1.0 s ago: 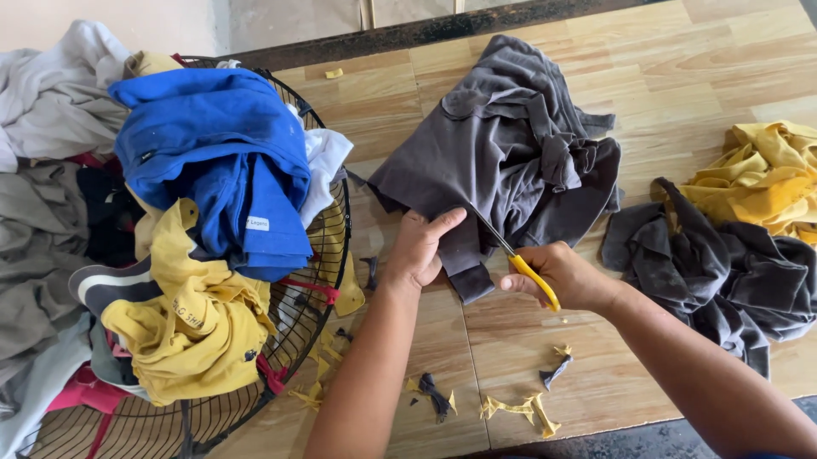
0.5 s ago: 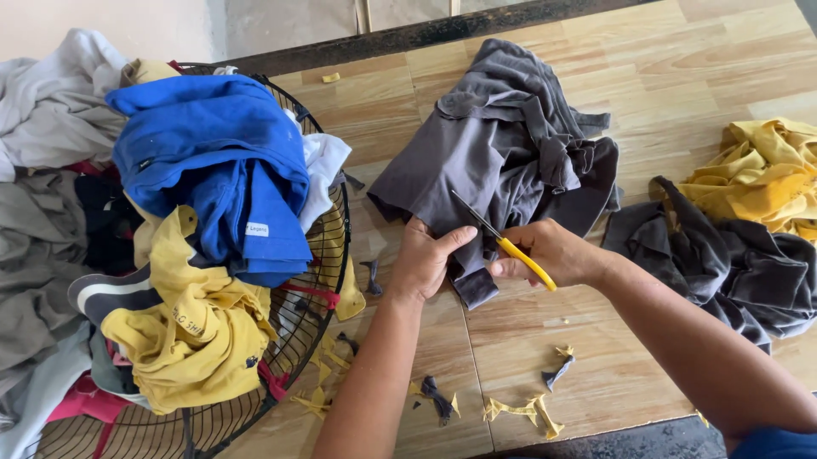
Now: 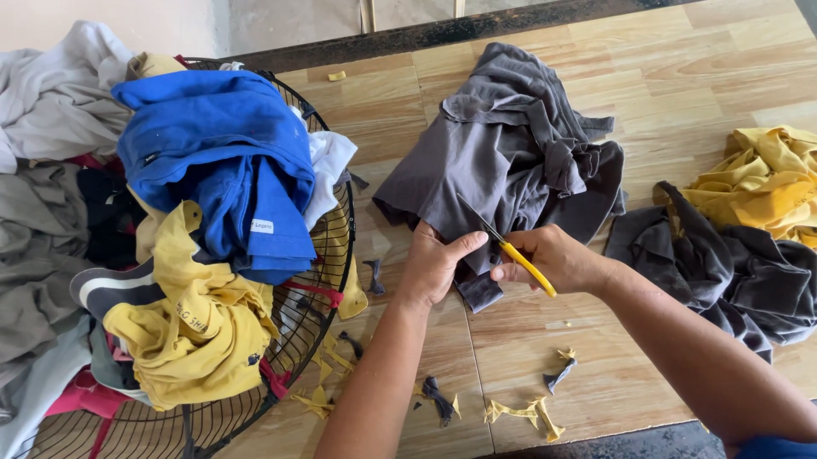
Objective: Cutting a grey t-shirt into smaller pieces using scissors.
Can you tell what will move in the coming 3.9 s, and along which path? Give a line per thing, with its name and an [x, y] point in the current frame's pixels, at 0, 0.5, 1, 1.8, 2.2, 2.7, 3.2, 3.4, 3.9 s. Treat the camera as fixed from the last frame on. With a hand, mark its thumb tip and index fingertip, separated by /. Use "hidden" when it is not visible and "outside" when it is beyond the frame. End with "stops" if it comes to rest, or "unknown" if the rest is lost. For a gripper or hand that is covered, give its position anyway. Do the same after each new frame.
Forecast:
left hand: [491, 238]/[469, 217] [473, 222]/[455, 201] [479, 223]/[459, 200] [467, 220]/[451, 199] [456, 210]/[440, 193] [471, 204]/[452, 191] [470, 217]/[449, 196] [478, 222]/[456, 204] [487, 219]/[464, 209]
right hand: [497, 278]/[515, 274] [495, 273]/[510, 265] [497, 270]/[507, 265] [495, 270]/[507, 262] [504, 273]/[519, 269] [505, 266]/[521, 261] [507, 271]/[520, 264] [497, 271]/[512, 262] [492, 263]/[510, 257]

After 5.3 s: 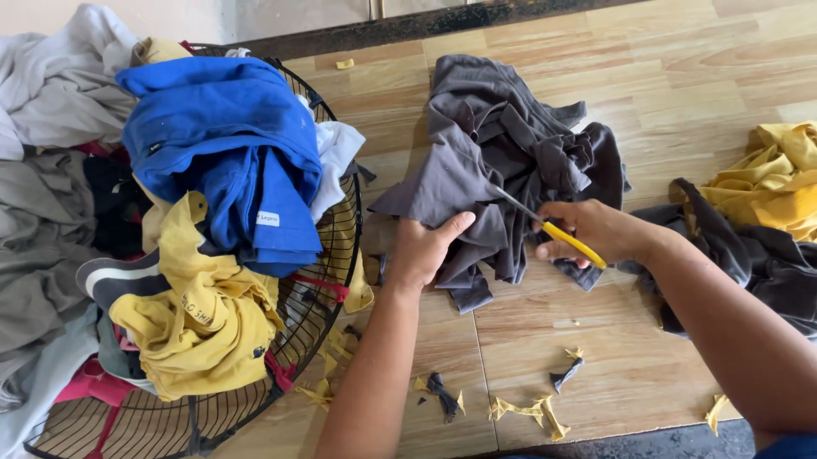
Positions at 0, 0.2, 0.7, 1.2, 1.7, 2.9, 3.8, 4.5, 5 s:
yellow-handled scissors: [544, 224] [538, 229] [515, 231] [510, 227] [512, 227] [503, 221] stops
left hand: [482, 215]/[455, 190] [469, 206]/[452, 183] [478, 219]/[452, 190] [474, 228]/[466, 222] [483, 222]/[456, 194] [490, 228]/[470, 216] [484, 225]/[463, 206] [491, 236]/[467, 207] [488, 240]/[462, 208]
right hand: [540, 257]/[539, 226] [537, 261]/[538, 244] [517, 271]/[509, 250] [511, 267]/[516, 248] [519, 272]/[515, 246] [507, 266]/[510, 239] [509, 270]/[506, 241] stops

